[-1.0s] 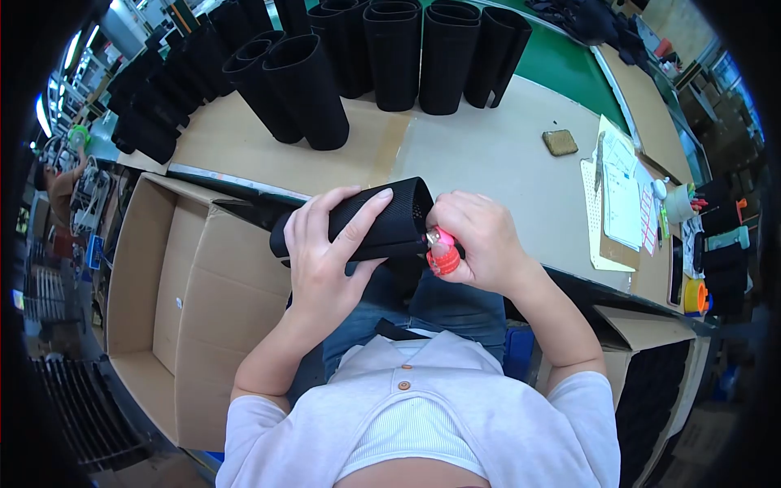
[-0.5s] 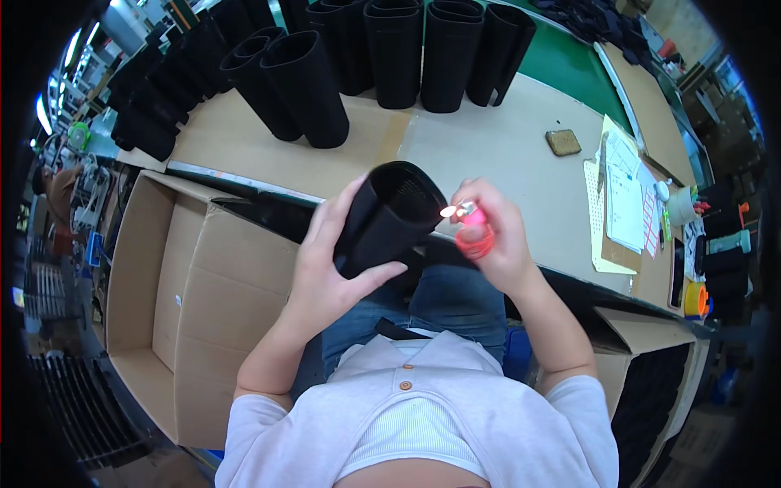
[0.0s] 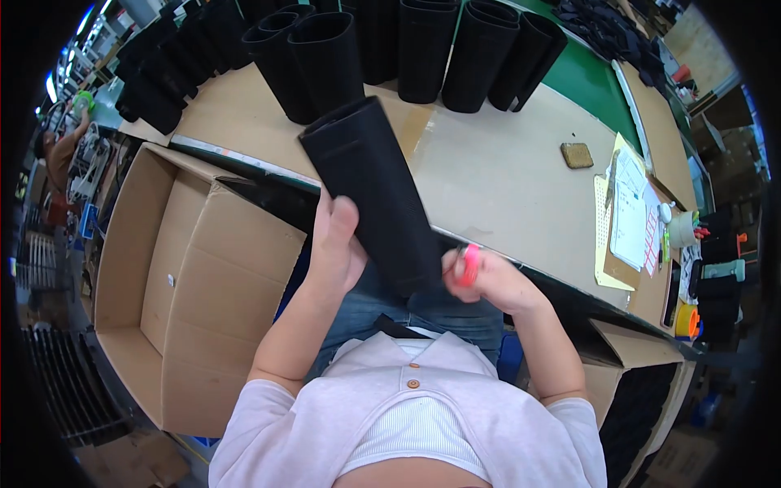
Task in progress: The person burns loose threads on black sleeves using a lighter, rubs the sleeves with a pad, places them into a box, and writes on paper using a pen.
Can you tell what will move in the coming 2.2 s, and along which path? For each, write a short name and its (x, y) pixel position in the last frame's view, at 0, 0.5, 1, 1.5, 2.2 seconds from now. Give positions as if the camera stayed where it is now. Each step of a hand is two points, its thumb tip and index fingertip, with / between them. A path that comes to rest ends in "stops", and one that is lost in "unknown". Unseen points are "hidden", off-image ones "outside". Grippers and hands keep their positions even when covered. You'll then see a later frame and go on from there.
black fabric sleeve: (372, 195) (405, 246) (389, 231) (428, 228) (393, 197)
pink lighter: (469, 256) (492, 210) (461, 238) (517, 240) (496, 273)
red-handled scissors: (467, 271) (495, 241) (462, 263) (502, 264) (462, 257)
left hand: (347, 196)/(356, 162) (423, 271)/(419, 196) (404, 258)/(419, 190) (424, 248)/(428, 177) (434, 239)/(449, 215)
right hand: (443, 291)/(435, 287) (469, 226)/(475, 217) (443, 243)/(459, 227) (449, 263)/(466, 219) (445, 255)/(454, 231)

